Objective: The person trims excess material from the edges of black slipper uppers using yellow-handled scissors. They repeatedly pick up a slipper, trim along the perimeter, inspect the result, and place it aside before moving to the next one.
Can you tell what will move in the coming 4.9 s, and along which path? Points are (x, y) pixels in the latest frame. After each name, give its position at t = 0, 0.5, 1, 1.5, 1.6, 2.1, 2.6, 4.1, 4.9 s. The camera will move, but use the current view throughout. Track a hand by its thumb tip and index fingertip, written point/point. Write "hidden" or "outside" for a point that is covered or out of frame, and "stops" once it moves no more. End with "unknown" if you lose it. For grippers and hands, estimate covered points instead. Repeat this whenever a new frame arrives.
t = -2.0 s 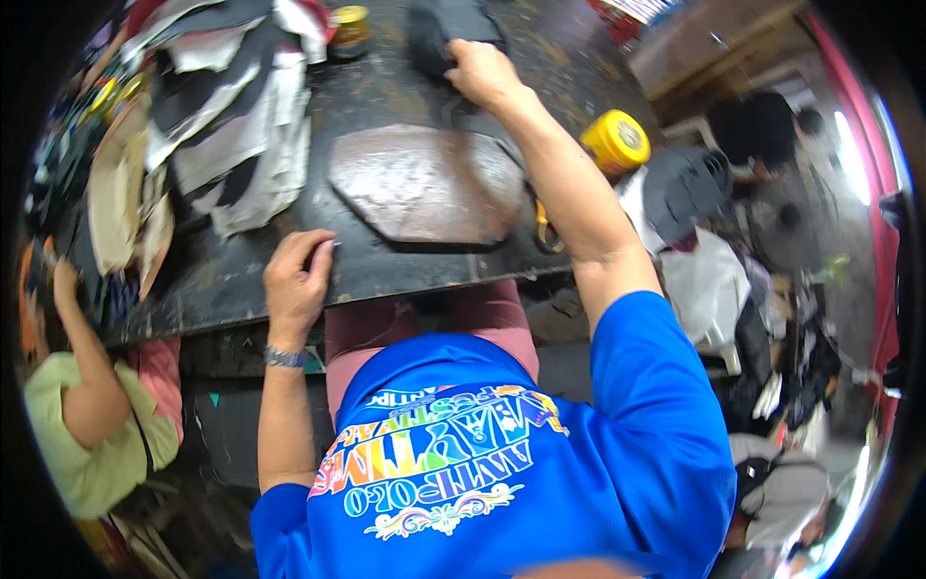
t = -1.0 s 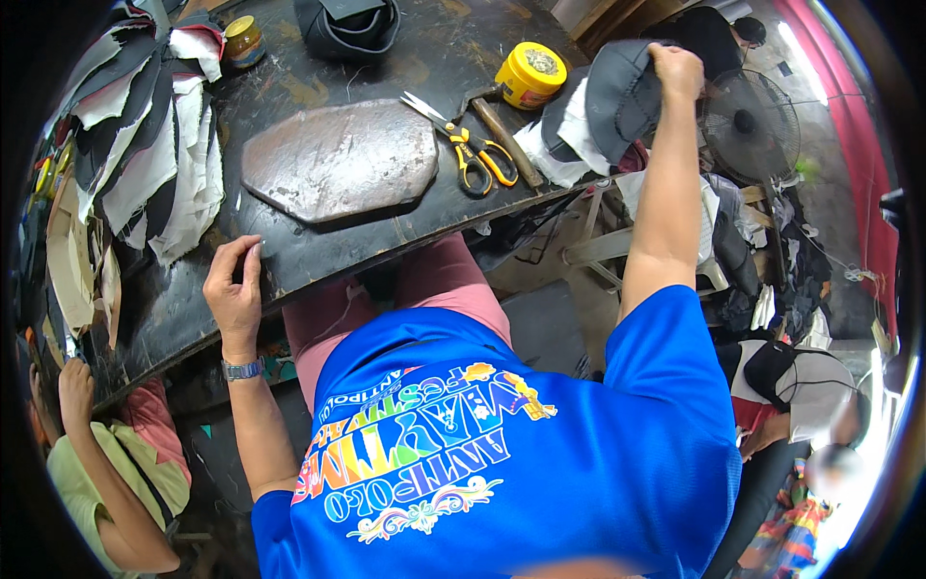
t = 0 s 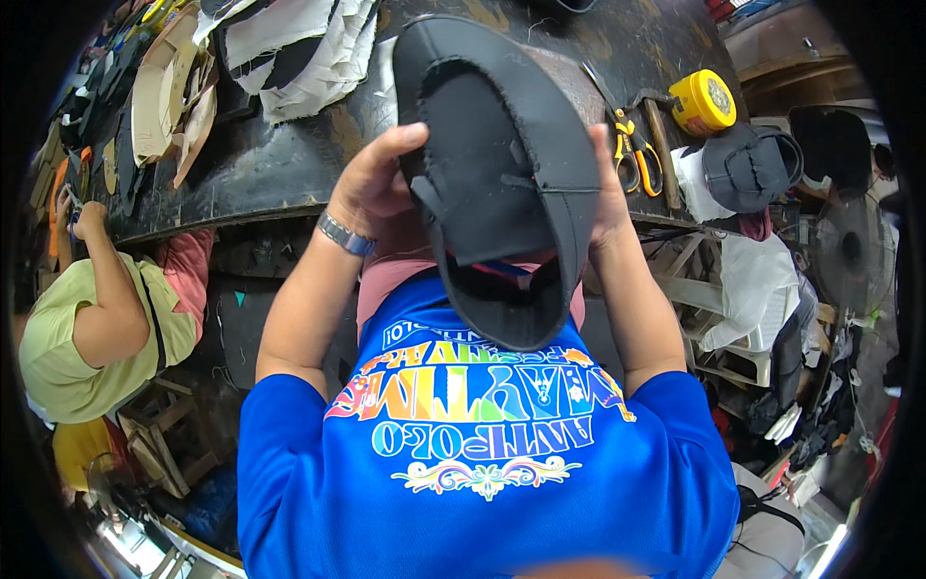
black slipper upper with white lining: (492, 174) (496, 140) (500, 134) (500, 133) (496, 132) (462, 148) (444, 161) (431, 164) (414, 165)
yellow-handled scissors: (627, 138) (627, 138) (627, 138) (627, 138) (627, 138) (627, 138) (627, 138) (631, 132) (533, 209)
left hand: (407, 128)/(465, 123) (457, 89)/(467, 54) (470, 83)/(475, 39) (461, 63)/(471, 35) (446, 61)/(469, 51) (443, 92)/(449, 70) (416, 103)/(422, 75) (374, 98)/(377, 80) (354, 101)/(351, 63)
right hand: (582, 128)/(530, 130) (573, 91)/(545, 75) (565, 73)/(548, 58) (532, 67)/(517, 36) (531, 71)/(519, 29) (507, 89)/(497, 72) (519, 149)/(513, 102) (637, 158)/(641, 156) (534, 259)/(511, 251)

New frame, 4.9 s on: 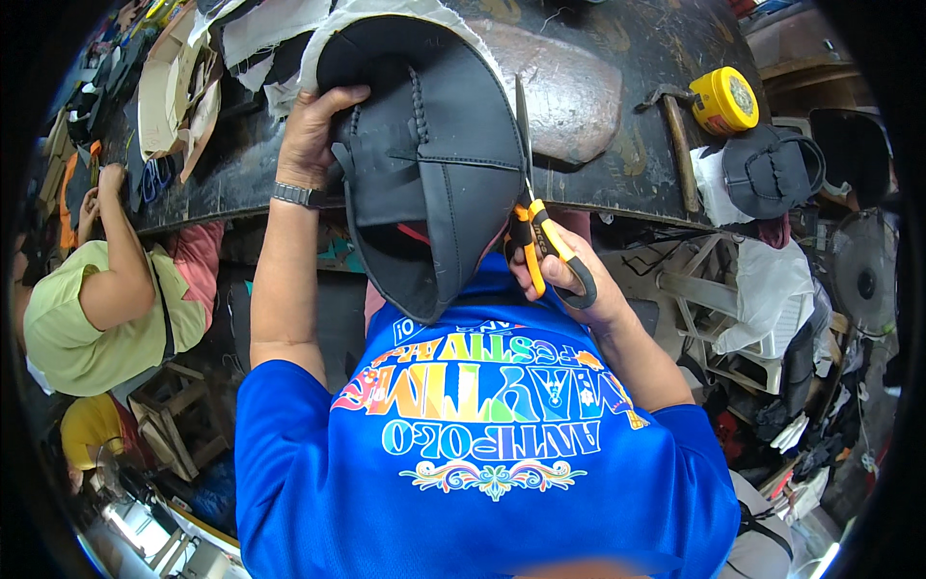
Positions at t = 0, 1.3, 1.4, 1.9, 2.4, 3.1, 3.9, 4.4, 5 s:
black slipper upper with white lining: (422, 159) (424, 166) (423, 167) (421, 175) (417, 180) (419, 198) (412, 206) (410, 217) (409, 229)
yellow-handled scissors: (537, 217) (532, 209) (530, 211) (530, 209) (542, 224) (546, 213) (555, 222) (564, 231) (586, 234)
left hand: (359, 94)/(356, 55) (376, 93)/(381, 62) (375, 95)/(384, 62) (381, 99)/(394, 70) (381, 102)/(393, 67) (401, 119)/(422, 81) (419, 132)/(442, 103) (426, 158)/(453, 129) (449, 179)/(473, 163)
right hand: (541, 263)/(519, 251) (544, 237)/(534, 240) (545, 241)/(536, 244) (550, 238)/(536, 245) (561, 252)/(549, 258) (564, 246)/(546, 244) (579, 258)/(559, 254) (588, 265)/(571, 259) (612, 269)/(599, 256)

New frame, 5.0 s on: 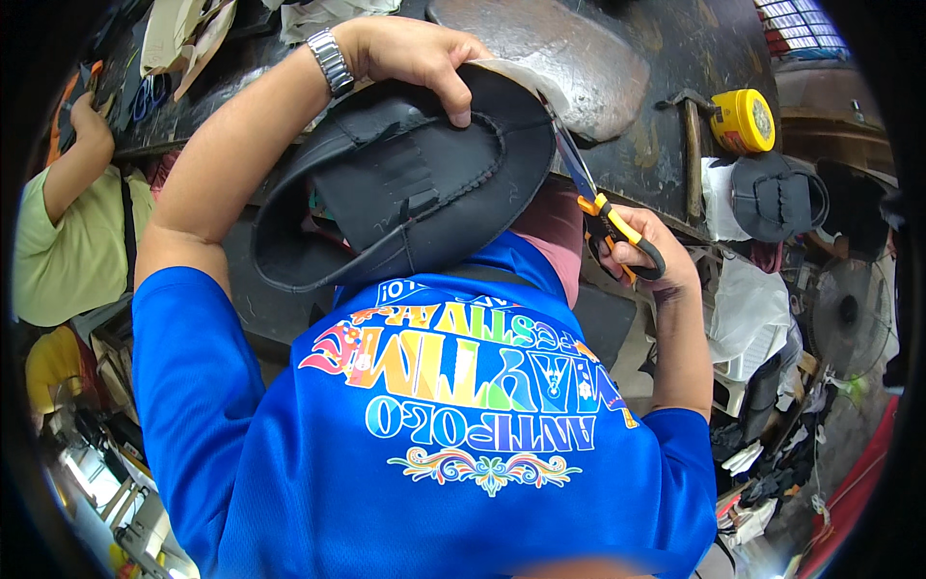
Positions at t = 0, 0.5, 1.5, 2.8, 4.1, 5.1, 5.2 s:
black slipper upper with white lining: (405, 174) (408, 157) (472, 52) (464, 48) (462, 50) (452, 54) (449, 53)
yellow-handled scissors: (595, 208) (605, 222) (589, 193) (590, 194) (562, 188) (549, 168) (545, 165)
left hand: (460, 128)/(486, 119) (481, 151)/(502, 152) (526, 164)/(578, 113) (531, 141)/(565, 107) (529, 144)/(566, 112) (491, 151)/(532, 133) (484, 154)/(527, 135)
right hand: (612, 251)/(597, 238) (620, 269)/(606, 255) (607, 208)/(570, 233) (630, 210)/(569, 231) (570, 203)/(539, 233) (566, 179)/(535, 208) (560, 179)/(534, 212)

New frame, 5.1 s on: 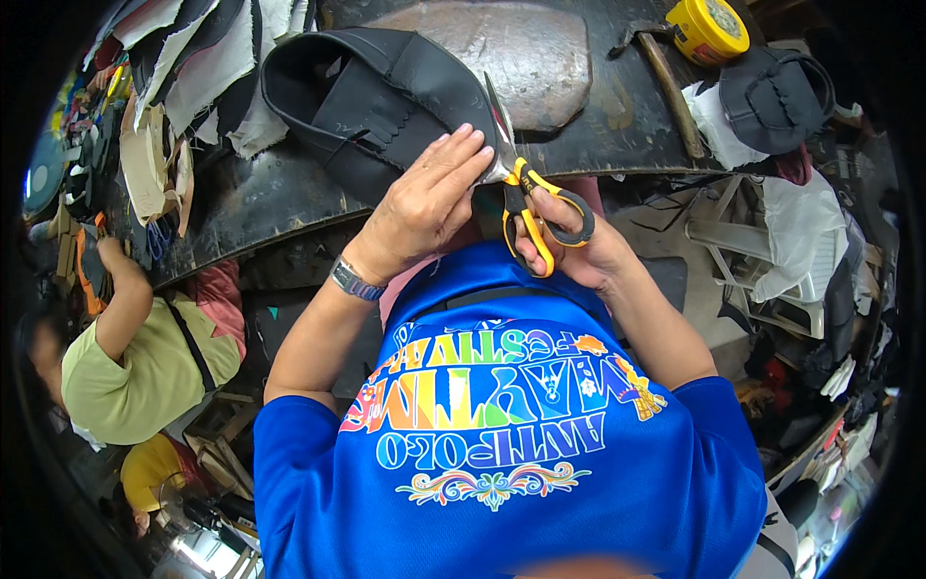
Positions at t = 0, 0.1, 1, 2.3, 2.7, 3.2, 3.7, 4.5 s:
black slipper upper with white lining: (379, 113) (376, 112) (392, 133) (388, 148) (402, 92) (450, 3) (466, 48) hidden
yellow-handled scissors: (519, 177) (515, 175) (533, 172) (497, 201) (517, 190) (646, 150) (643, 112) (643, 112)
left hand: (459, 183)/(488, 150) (455, 188)/(484, 154) (373, 74)/(366, 39) (379, 105)/(379, 88) (390, 77)/(398, 60) (525, 88)/(538, 84) (405, 128)/(426, 114) (411, 155)/(410, 144)
right hand: (536, 184)/(523, 221) (530, 186)/(523, 225) (546, 196)/(533, 220) (492, 232)/(484, 247) (517, 245)/(503, 238) (653, 191)/(672, 195) (671, 98)/(672, 62) outside

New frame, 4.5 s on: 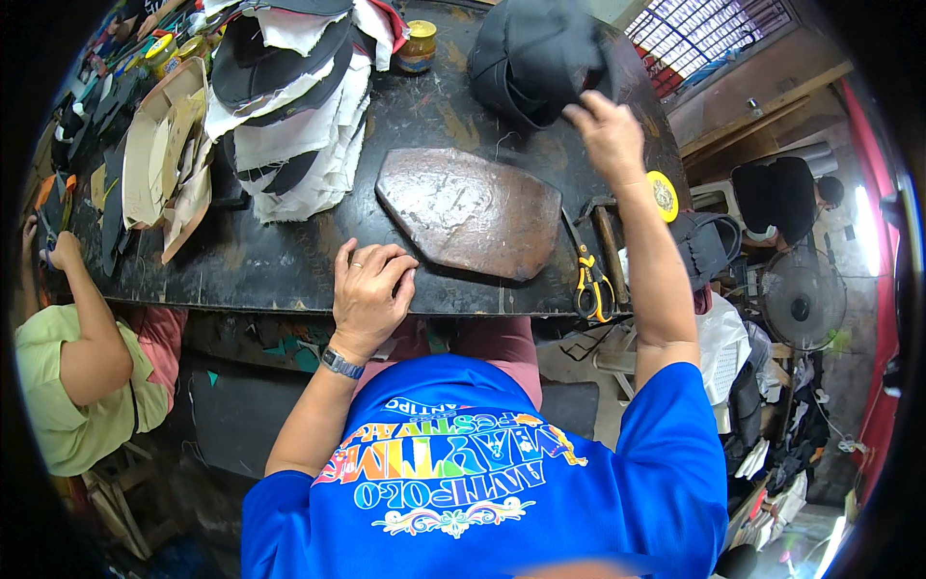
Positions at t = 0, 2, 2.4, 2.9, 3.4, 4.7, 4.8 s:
black slipper upper with white lining: (546, 52) (544, 116) (544, 116) (544, 116) hidden hidden hidden
black slipper upper with white lining: (709, 246) (686, 252) (655, 197) (436, 291) (460, 283) stops
left hand: (408, 274)/(411, 265) (404, 273)/(409, 264) (369, 205)/(401, 201) (368, 235)/(401, 233) (390, 245)/(406, 218) (447, 195)/(449, 159) (444, 196)/(444, 163)
right hand: (566, 110)/(578, 101) (710, 205)/(720, 210) (671, 205)/(680, 194) (508, 278)/(498, 254) (502, 272)/(485, 244) (487, 201)/(497, 191) (489, 200)/(501, 181)

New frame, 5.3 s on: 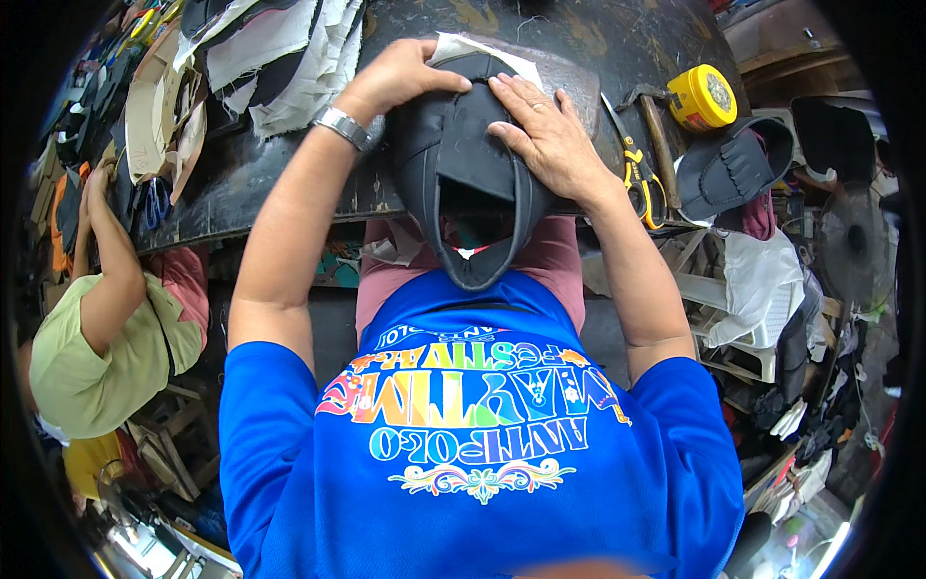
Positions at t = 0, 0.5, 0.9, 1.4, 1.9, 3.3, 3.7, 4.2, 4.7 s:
black slipper upper with white lining: (475, 162) (472, 165) (467, 166) (473, 166) (470, 168) (455, 160) (433, 174) (427, 174) (407, 165)
yellow-handled scissors: (634, 164) (634, 164) (634, 164) (634, 164) (634, 164) (634, 164) (630, 158) (633, 165) (577, 206)
left hand: (465, 81)/(456, 64) (433, 91)/(425, 92) (430, 115)/(427, 111) (457, 82)/(454, 88) (460, 102)/(460, 71) (423, 96)/(418, 72) (372, 93)/(383, 85) (355, 103)/(368, 96) (326, 111)/(343, 96)
right hand: (490, 132)/(499, 83) (486, 133)/(494, 82) (489, 130)/(491, 82) (492, 130)/(490, 83) (497, 127)/(515, 71) (566, 142)/(576, 113) (637, 187)/(654, 188) (643, 201)/(647, 201) (593, 255)/(605, 221)

